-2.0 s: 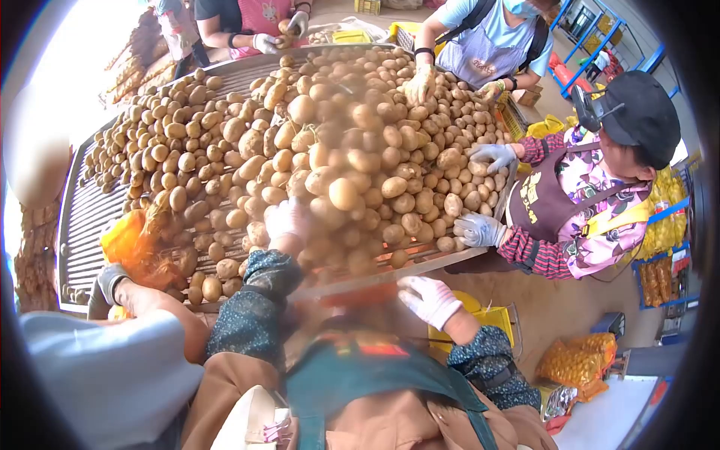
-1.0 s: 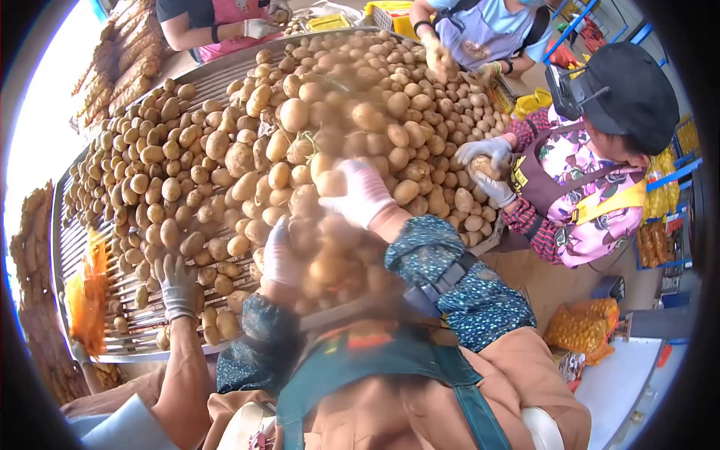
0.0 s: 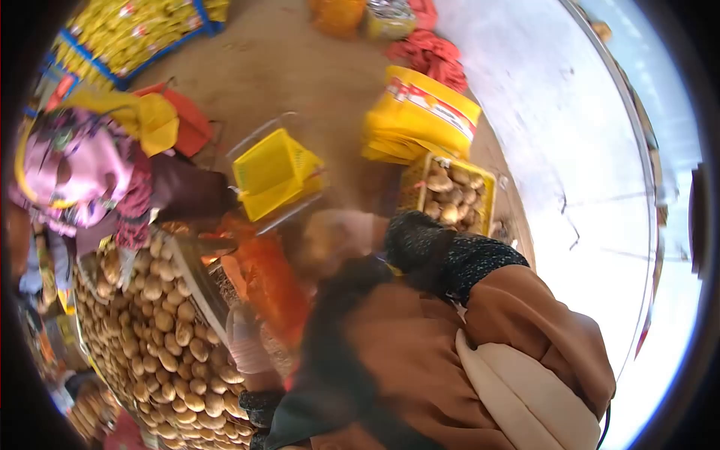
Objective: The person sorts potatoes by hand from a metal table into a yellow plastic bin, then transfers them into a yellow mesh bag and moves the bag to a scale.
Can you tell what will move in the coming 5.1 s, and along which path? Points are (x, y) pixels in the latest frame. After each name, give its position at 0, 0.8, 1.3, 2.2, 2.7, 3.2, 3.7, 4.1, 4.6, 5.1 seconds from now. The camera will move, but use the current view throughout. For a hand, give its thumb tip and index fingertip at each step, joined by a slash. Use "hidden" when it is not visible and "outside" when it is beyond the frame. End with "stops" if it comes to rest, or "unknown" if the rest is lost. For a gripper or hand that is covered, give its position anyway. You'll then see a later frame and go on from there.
smooth oval potato: hidden hidden hidden hidden (160, 373) (187, 424) (187, 426) (189, 415) (212, 383) (234, 362)
long yellow potato: hidden hidden hidden hidden (198, 427) (169, 412) (170, 416) (169, 408) (189, 367) (210, 342)
round tan potato: hidden hidden hidden hidden hidden hidden (130, 335) (125, 356) (351, 267) hidden
left hand: (238, 313)/(237, 302) (267, 309)/(262, 297) (269, 292)/(267, 285) (195, 400)/(180, 403) (189, 432)/(186, 421) (172, 424)/(171, 403) (172, 428)/(169, 404) (172, 419)/(170, 397) (194, 383)/(192, 363) (232, 360)/(217, 341)
right hand: (331, 251)/(316, 234) (480, 249)/(476, 256) (447, 251)/(447, 254) (186, 364)/(176, 361) (168, 379)/(157, 375) (128, 335)/(129, 327) (124, 332)/(126, 327) (112, 341)/(120, 353) (354, 280)/(343, 257) (476, 261)/(476, 254)

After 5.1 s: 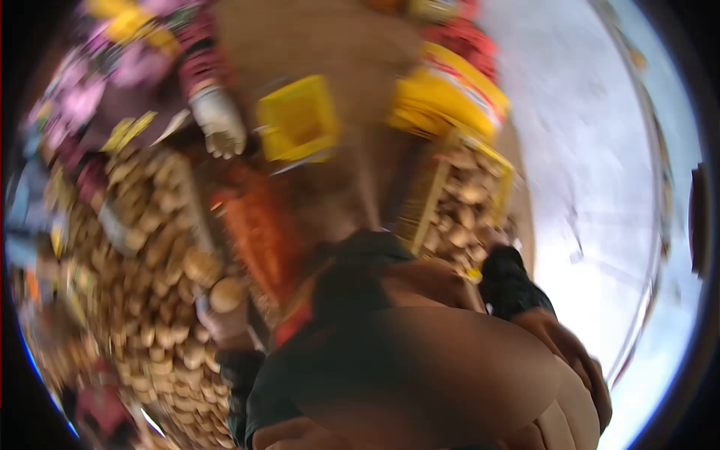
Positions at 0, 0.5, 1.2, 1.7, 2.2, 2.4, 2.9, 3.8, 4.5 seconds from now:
smooth oval potato: (226, 295) (213, 368) (204, 388) (191, 379) (181, 380) (168, 382) (160, 383) (243, 227) hidden
long yellow potato: (202, 267) (184, 354) (185, 386) (173, 378) (168, 380) (156, 380) (146, 378) (221, 202) hidden
rough-skinned potato: hidden hidden (162, 336) (122, 321) (114, 305) (130, 314) (140, 315) (316, 199) (207, 199)
left hand: (225, 291)/(211, 268) (187, 373)/(189, 343) (190, 398)/(188, 376) (177, 391)/(174, 366) (171, 393)/(168, 369) (161, 392)/(156, 370) (149, 390)/(145, 365) (203, 211)/(222, 196) (203, 218)/(208, 170)
right hand: (483, 237)/(484, 229) (283, 206)/(282, 203) (171, 342)/(154, 322) (118, 321)/(120, 316) (102, 294)/(117, 307) (114, 301)/(129, 315) (122, 302)/(135, 313) (314, 181)/(302, 192) (229, 211)/(213, 177)

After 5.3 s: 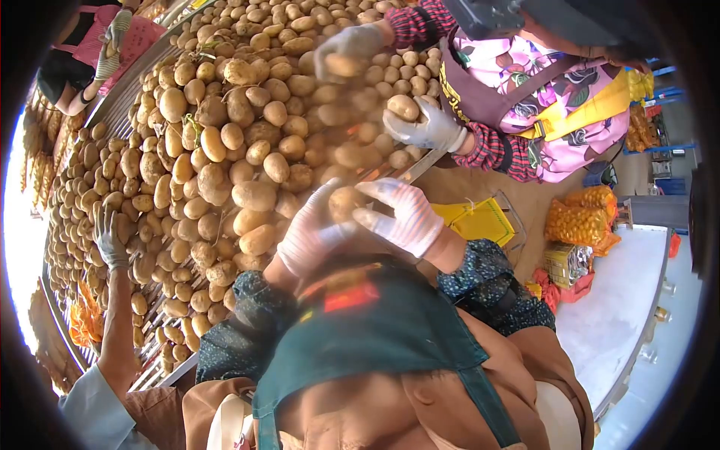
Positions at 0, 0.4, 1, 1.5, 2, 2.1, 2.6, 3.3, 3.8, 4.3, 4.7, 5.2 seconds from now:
rough-skinned potato: (347, 205) (334, 186) (312, 151) (346, 89) (362, 3) hidden hidden hidden hidden hidden hidden hidden
large golden potato: hidden hidden hidden hidden hidden hidden hidden (236, 114) (238, 164) (303, 199) (450, 250) hidden
large muddy oblong potato: hidden hidden hidden hidden hidden hidden hidden (198, 188) (194, 215) (253, 222) (323, 235) (402, 248)
left hand: (355, 227)/(341, 183) (345, 209)/(331, 164) (300, 170)/(295, 145) (267, 198)/(251, 168) (266, 195)/(251, 166) (266, 196)/(252, 168) (239, 193)/(222, 172) (209, 200)/(190, 174) (177, 221)/(201, 188) (234, 229)/(256, 198) (305, 225)/(329, 214) (414, 275)/(397, 225)
right hand: (364, 215)/(363, 187) (349, 183)/(350, 169) (309, 165)/(314, 144) (341, 74)/(336, 79) (370, 2)/(358, 7) (341, 14)/(339, 20) (277, 103)/(263, 93) (226, 132)/(247, 109) (243, 175)/(235, 138) (317, 187)/(297, 170) (462, 236)/(453, 235) (441, 249)/(436, 234)

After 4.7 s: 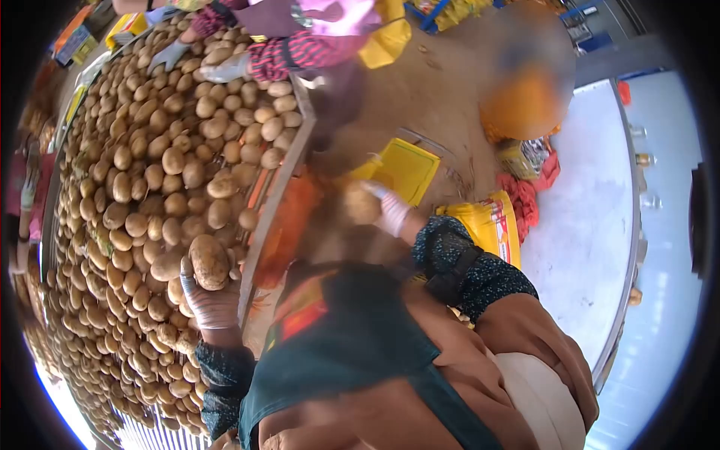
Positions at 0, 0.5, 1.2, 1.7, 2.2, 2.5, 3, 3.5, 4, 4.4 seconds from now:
large muddy oblong potato: (209, 261) (279, 232) (234, 236) (227, 236) (215, 228) (219, 231) (216, 217) (228, 202) (280, 219) (392, 168)
left hand: (185, 261)/(206, 239) (303, 252)/(266, 211) (254, 263)/(220, 224) (239, 259)/(216, 227) (215, 240)/(203, 218) (196, 231)/(201, 219) (215, 225)/(200, 208) (211, 230)/(206, 207) (231, 239)/(231, 235) (171, 260)/(138, 266)
right hand: (364, 181)/(356, 187) (333, 208)/(328, 196) (238, 216)/(234, 202) (226, 212)/(223, 211) (224, 257)/(198, 210) (223, 257)/(200, 212) (230, 237)/(203, 204) (230, 219)/(232, 192) (289, 236)/(278, 199) (384, 175)/(393, 163)

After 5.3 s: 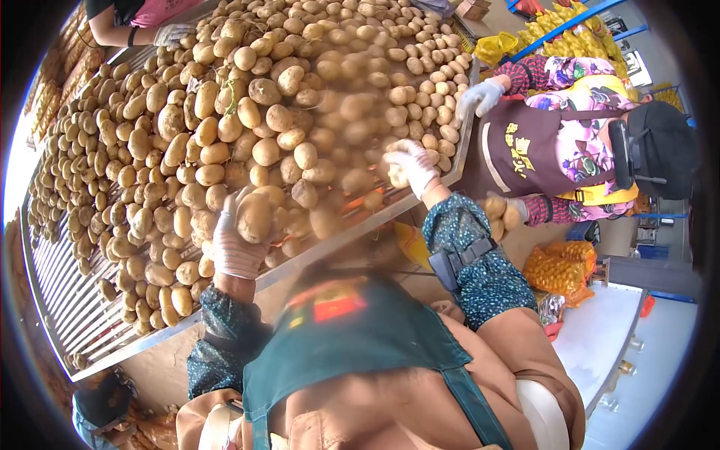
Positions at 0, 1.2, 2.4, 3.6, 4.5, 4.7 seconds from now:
large brown potato: (255, 217) (378, 225) (471, 275) hidden hidden hidden
small pale potato: (399, 174) (426, 213) hidden hidden hidden hidden
blotchy tan potato: hidden hidden hidden hidden (333, 191) (308, 208)
left hand: (232, 197)/(252, 189) (381, 205)/(386, 192) (487, 267)/(479, 267) (341, 240)/(328, 223) (240, 227)/(269, 212) (237, 207)/(273, 206)
right hand: (384, 163)/(386, 154) (420, 223)/(432, 198) (420, 396)/(418, 398) (452, 243)/(447, 238) (336, 196)/(329, 177) (310, 220)/(308, 193)

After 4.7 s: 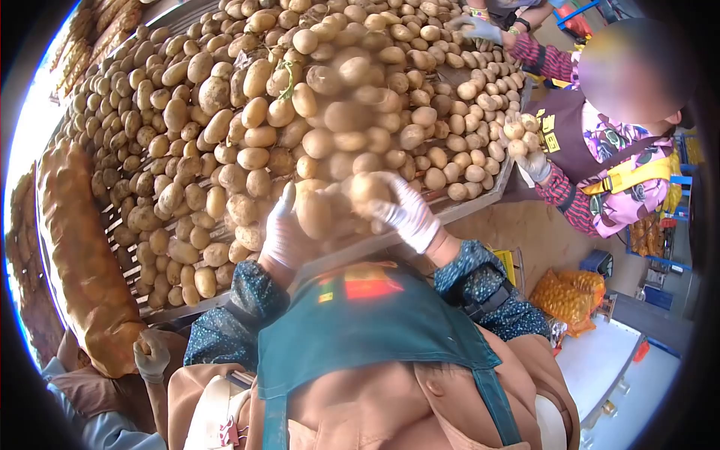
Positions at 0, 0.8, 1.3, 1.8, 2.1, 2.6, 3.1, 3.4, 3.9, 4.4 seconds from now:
large oval potato: (315, 211) (326, 193) (489, 261) (507, 307) (508, 324) (494, 308) hidden hidden hidden hidden
blotchy tan potato: (369, 193) (365, 181) (502, 271) (511, 322) (511, 336) (514, 349) (517, 305) (494, 209) (518, 60) hidden
dark-ended potato: hidden (424, 188) (491, 326) hidden hidden hidden hidden hidden hidden hidden
left hand: (291, 185)/(331, 188) (378, 217)/(347, 161) (505, 234)/(511, 256) (523, 291)/(521, 311) (528, 304)/(518, 324) (506, 301)/(499, 300) (494, 281)/(493, 269) (448, 234)/(452, 221) (374, 238)/(368, 223) (345, 237)/(326, 212)
right hand: (371, 205)/(368, 179) (419, 208)/(428, 169) (481, 336)/(493, 323) (413, 415)/(410, 412) (472, 390)/(476, 383) (522, 355)/(516, 341) (526, 307)/(515, 294) (500, 202)/(489, 201) (502, 78)/(492, 77) (376, 184)/(366, 166)

